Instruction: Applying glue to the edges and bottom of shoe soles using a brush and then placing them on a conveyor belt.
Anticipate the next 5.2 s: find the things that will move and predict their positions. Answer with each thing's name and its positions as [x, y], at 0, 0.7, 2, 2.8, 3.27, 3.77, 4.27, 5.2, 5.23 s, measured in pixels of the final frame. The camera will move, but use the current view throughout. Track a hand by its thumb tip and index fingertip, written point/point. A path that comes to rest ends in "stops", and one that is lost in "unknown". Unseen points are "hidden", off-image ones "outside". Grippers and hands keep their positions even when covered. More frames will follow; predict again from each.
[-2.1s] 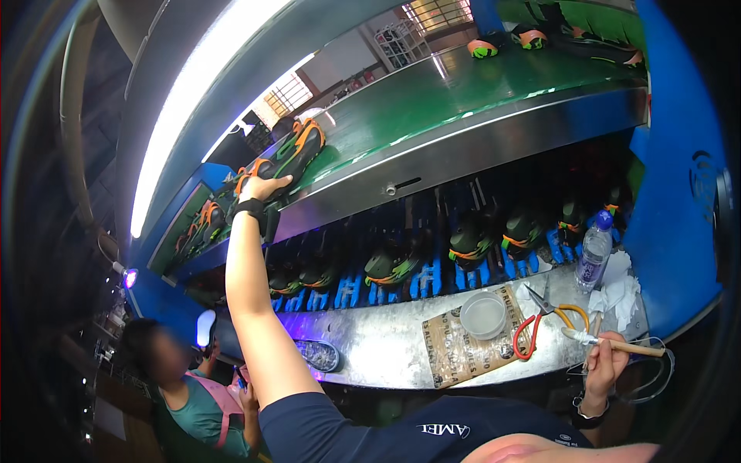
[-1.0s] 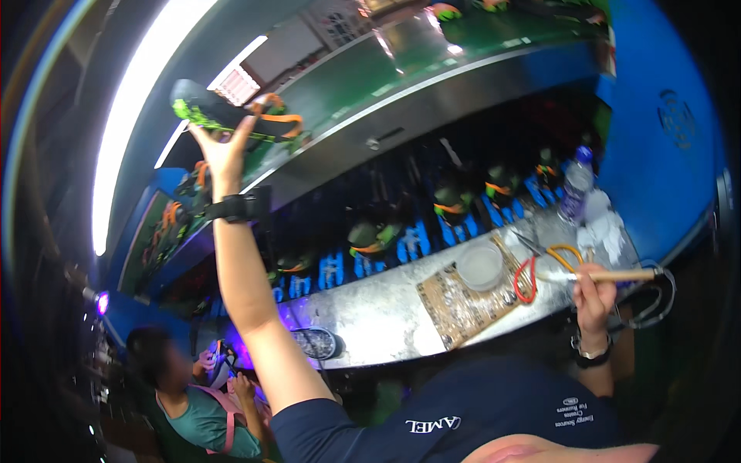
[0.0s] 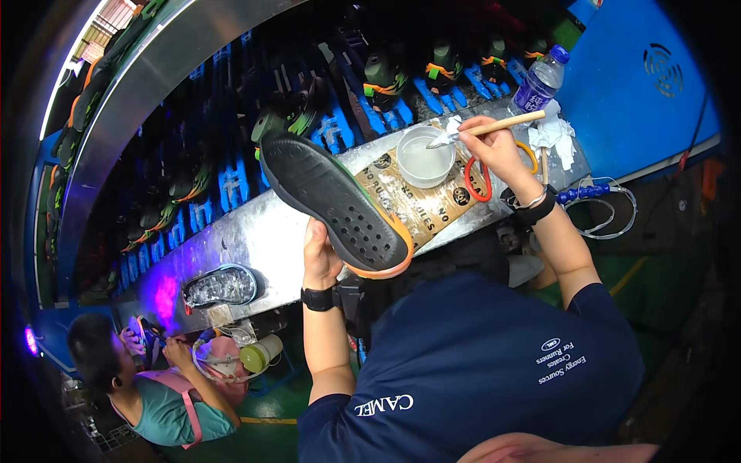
wooden-handled glue brush: [486, 128] [508, 137] [516, 150] [517, 169] [521, 148] [532, 110] [525, 184] [622, 196] [622, 199]
black sole with orange and green trim: [336, 206] [347, 117] [364, 115] [388, 129] [409, 142] [430, 157] [418, 143] outside outside
left hand: [315, 224]/[334, 200] [375, 180]/[348, 124] [401, 189]/[379, 139] [397, 161]/[378, 117] [417, 176]/[402, 132] [438, 197]/[425, 145] [428, 183]/[412, 132] outside/[550, 1] outside
right hand: [461, 137]/[460, 133] [472, 157]/[470, 151] [476, 168]/[476, 166] [480, 191]/[476, 180] [472, 162]/[474, 155] [482, 117]/[485, 109] [482, 187]/[483, 184] [603, 190]/[602, 181] [605, 194]/[604, 186]

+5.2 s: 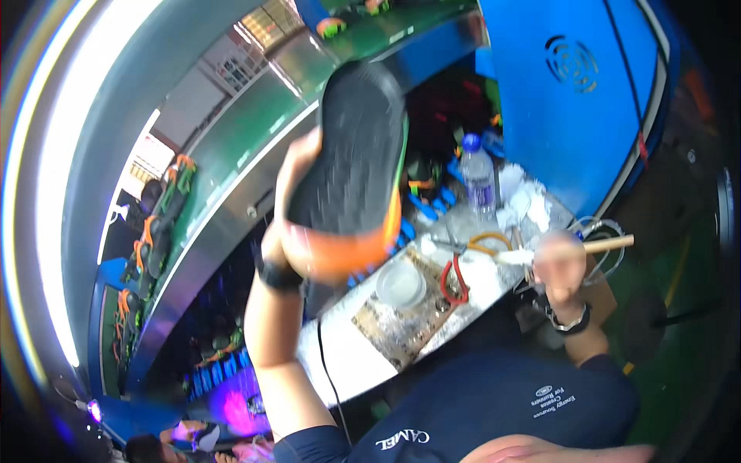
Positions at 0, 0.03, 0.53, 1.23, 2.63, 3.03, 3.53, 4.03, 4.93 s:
wooden-handled glue brush: [573, 249] [573, 252] [558, 242] [546, 241] [451, 243] [421, 243] [422, 246] [409, 271] [424, 277]
black sole with orange and green trim: [350, 168] [356, 117] outside stops
black sole with orange and green trim: [176, 185] [176, 185] [170, 185] [168, 184] [326, 354] [347, 361] [354, 362] [361, 370] [347, 369]
left hand: [318, 131]/[382, 139] [319, 89]/[369, 98] [208, 136]/[202, 139] [149, 211]/[144, 215] [298, 344]/[339, 331] [326, 346]/[358, 332] [337, 339]/[366, 331] [346, 340]/[373, 333] [337, 339]/[358, 322]
right hand: [546, 257]/[544, 247] [549, 260]/[547, 251] [543, 248]/[541, 240] [529, 245]/[527, 239] [432, 261]/[429, 256] [410, 266]/[415, 262] [403, 270]/[402, 266] [388, 293]/[382, 288] [401, 298]/[398, 295]

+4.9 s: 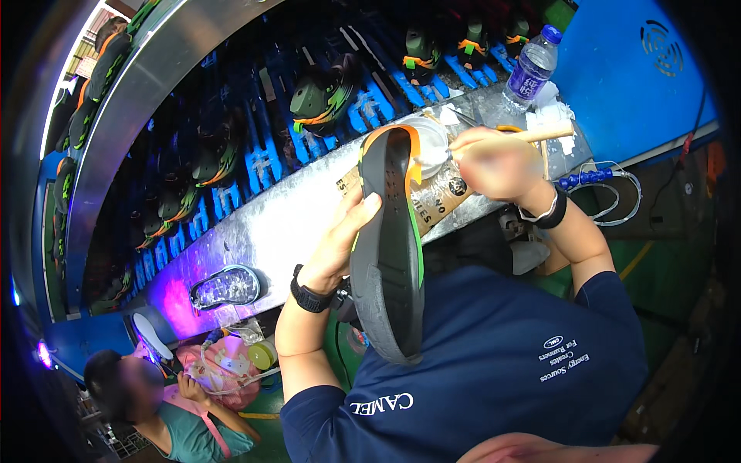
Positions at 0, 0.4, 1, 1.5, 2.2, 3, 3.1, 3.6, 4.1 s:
wooden-handled glue brush: [500, 140] [492, 136] [501, 206] [499, 182] [561, 129] [586, 156] [585, 156] [597, 158] [588, 157]
black sole with orange and green trim: [389, 243] [392, 237] [391, 224] [394, 230] [379, 168] outside outside hidden hidden
black sole with orange and green trim: hidden hidden hidden hidden hidden [122, 4] [122, 4] [122, 4] [106, 38]
left hand: [376, 195]/[391, 179] [389, 192]/[390, 163] [389, 180]/[384, 143] [393, 186]/[382, 147] [361, 118]/[376, 112] unknown
right hand: [460, 157]/[458, 153] [458, 152]/[455, 145] [463, 236]/[457, 230] [459, 209]/[456, 205] [536, 139]/[529, 127] [572, 155]/[567, 148] [572, 156]/[567, 149] [583, 153]/[579, 150] [580, 156]/[573, 150]

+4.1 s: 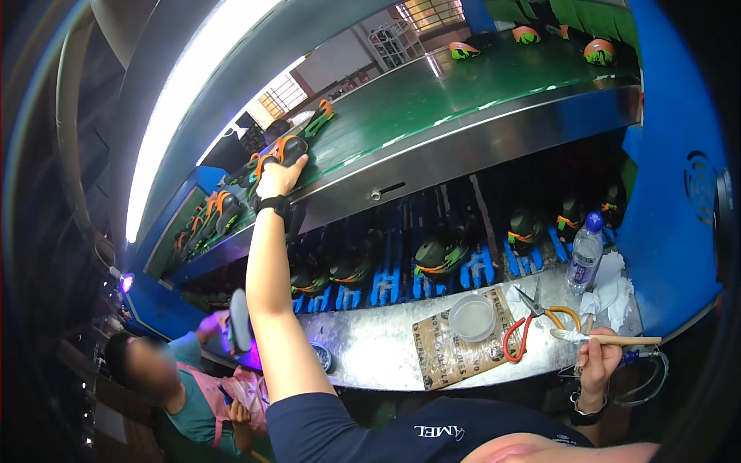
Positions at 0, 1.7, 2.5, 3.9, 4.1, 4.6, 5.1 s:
wooden-handled glue brush: [606, 339] [504, 320] [498, 338] [514, 306] [517, 292] [501, 341] [576, 352]
black sole with orange and green trim: [281, 160] [398, 279] [425, 271] [462, 299] [466, 305] [466, 296] [456, 289]
left hand: [307, 160]/[273, 166] [396, 323]/[398, 291] [414, 335]/[407, 298] [437, 331]/[447, 298] [439, 336]/[451, 302] [442, 328]/[451, 295] [439, 283]/[452, 267]
right hand: [595, 339]/[593, 333] [479, 330]/[478, 324] [471, 346]/[469, 341] [483, 314]/[480, 308] [485, 296]/[486, 290] [475, 334]/[475, 333] [548, 359]/[549, 349]

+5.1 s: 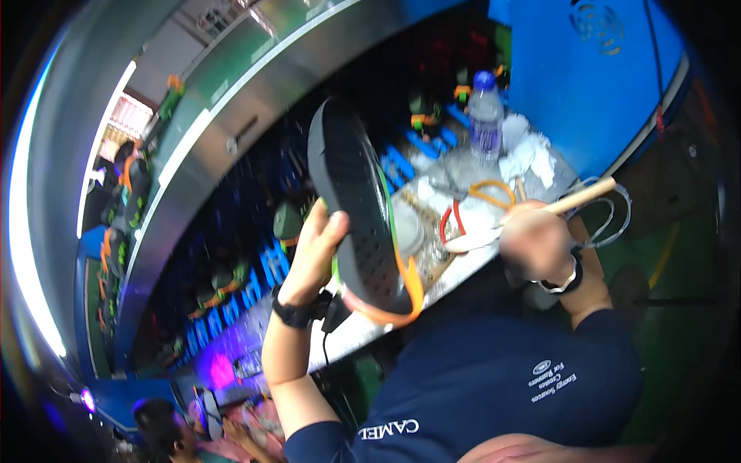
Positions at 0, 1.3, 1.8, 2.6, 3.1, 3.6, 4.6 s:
wooden-handled glue brush: [538, 213] [571, 176] [547, 169] [566, 205] [467, 190] [430, 189] [428, 214]
black sole with orange and green trim: [362, 211] outside stops
black sole with orange and green trim: [169, 101] [164, 106] [170, 79] [216, 53] [192, 215] [343, 317] [351, 332]
left hand: [340, 208]/[346, 186] [152, 128]/[143, 137] [141, 98]/[132, 94] [213, 73]/[189, 70] [127, 211]/[180, 173] [318, 290]/[354, 275] [337, 281]/[373, 279]
right hand: [511, 234]/[506, 223] [559, 175]/[556, 171] [536, 170]/[533, 166] [546, 210]/[542, 201] [445, 210]/[443, 202] [416, 213]/[418, 209] [408, 238]/[401, 232]

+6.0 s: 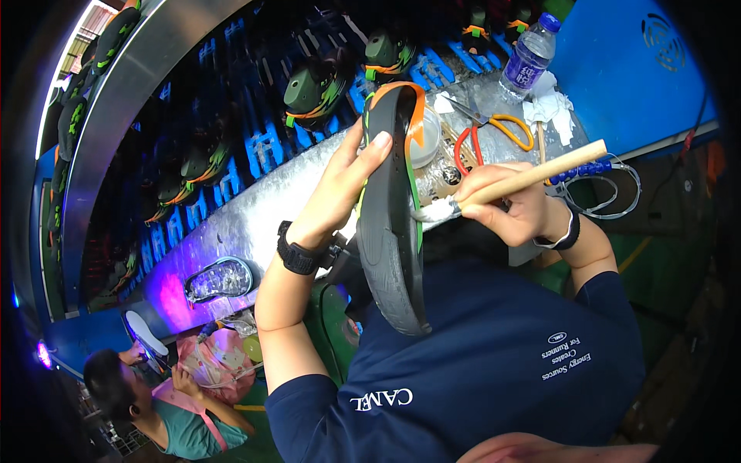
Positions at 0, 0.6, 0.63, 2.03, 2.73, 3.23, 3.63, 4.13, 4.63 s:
wooden-handled glue brush: [509, 184] [515, 135] [513, 124] [584, 152] [586, 139] [590, 149] [587, 155] [467, 100] [475, 108]
black sole with orange and green trim: [391, 208] [394, 219] [392, 218] outside hidden hidden hidden hidden hidden
black sole with orange and green trim: hidden hidden hidden hidden hidden hidden hidden [337, 205] [329, 166]
right hand: [468, 208]/[465, 201] [469, 160]/[465, 152] [470, 150]/[467, 143] [570, 152]/[568, 146] [576, 138]/[570, 132] [577, 148]/[574, 141] [566, 154]/[564, 145] [449, 121]/[449, 117] [457, 129]/[457, 125]

